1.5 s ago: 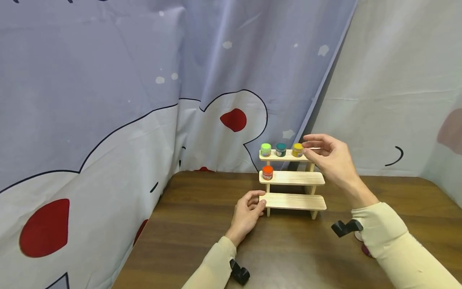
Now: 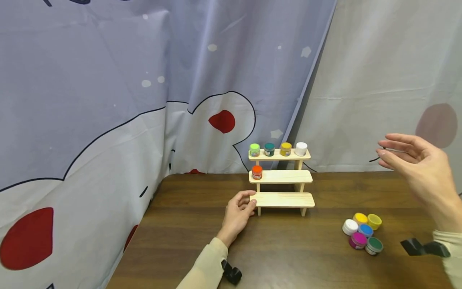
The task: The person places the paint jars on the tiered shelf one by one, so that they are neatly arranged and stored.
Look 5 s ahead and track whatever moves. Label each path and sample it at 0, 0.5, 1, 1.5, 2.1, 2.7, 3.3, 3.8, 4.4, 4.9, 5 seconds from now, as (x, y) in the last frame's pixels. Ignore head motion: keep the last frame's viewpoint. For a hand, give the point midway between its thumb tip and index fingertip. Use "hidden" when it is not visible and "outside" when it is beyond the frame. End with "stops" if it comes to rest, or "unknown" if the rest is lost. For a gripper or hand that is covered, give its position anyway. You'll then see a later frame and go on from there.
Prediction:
lemon yellow paint jar: (374, 222) (374, 222) (374, 222) (374, 222) (374, 222) (374, 222) (374, 221) (375, 222) (378, 218) (379, 203) (377, 198)
right hand: (376, 147) (389, 163) (390, 186) (380, 208) (371, 215) (369, 220) (367, 220) (366, 220) (370, 216) (372, 202) (370, 197)

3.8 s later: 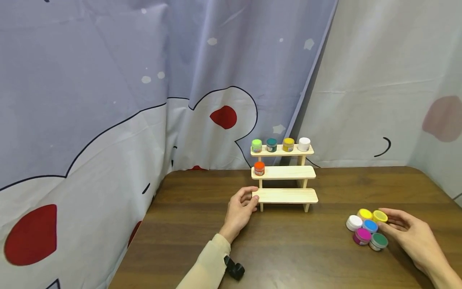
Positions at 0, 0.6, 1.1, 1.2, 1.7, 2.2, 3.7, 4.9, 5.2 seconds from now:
lemon yellow paint jar: (380, 218) (383, 214) (385, 199) (383, 193) (350, 170) (317, 156) (276, 168) stops
right hand: (371, 216) (375, 212) (377, 198) (375, 193) (346, 169) (315, 155) (273, 166) (274, 170) (278, 169)

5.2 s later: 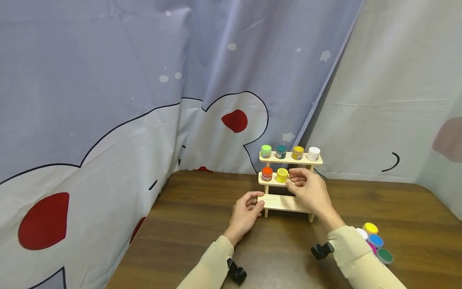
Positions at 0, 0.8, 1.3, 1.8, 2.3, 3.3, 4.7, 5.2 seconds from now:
golden yellow paint jar: (370, 230) (370, 230) (370, 230) (370, 230) (370, 230) (370, 230) (376, 224) (376, 203)
right hand: (285, 176) (335, 168) (368, 176) (377, 200) (372, 219) (366, 227) (368, 220) (368, 201)

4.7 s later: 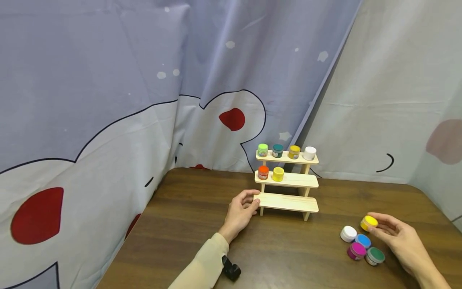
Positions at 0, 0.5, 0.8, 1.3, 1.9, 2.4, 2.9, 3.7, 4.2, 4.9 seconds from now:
golden yellow paint jar: (369, 223) (369, 203) (356, 188) (329, 175) (310, 172) (298, 173) stops
right hand: (361, 219) (362, 201) (351, 187) (325, 173) (306, 170) (295, 171) stops

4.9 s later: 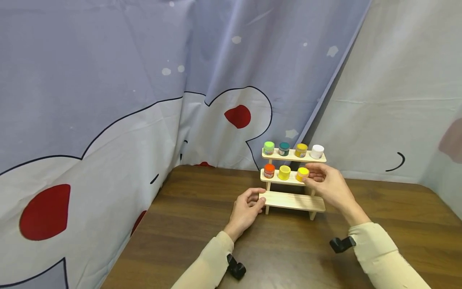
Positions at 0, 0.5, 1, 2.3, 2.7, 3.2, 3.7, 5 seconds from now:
blue paint jar: (372, 243) (372, 243) (372, 243) (372, 243) (372, 243) (372, 243) (372, 243) (384, 221)
right hand: (300, 171) (330, 161) (374, 167) (374, 220) (376, 231) (371, 236) (366, 239) (379, 218)

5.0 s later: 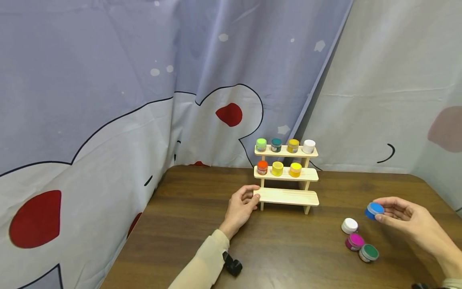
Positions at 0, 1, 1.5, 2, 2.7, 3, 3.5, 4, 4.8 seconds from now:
blue paint jar: (375, 211) (335, 165) (320, 164) (312, 168) stops
right hand: (371, 208) (332, 165) (316, 162) (308, 167) (307, 169) (307, 169) (307, 168) (307, 168) (315, 164)

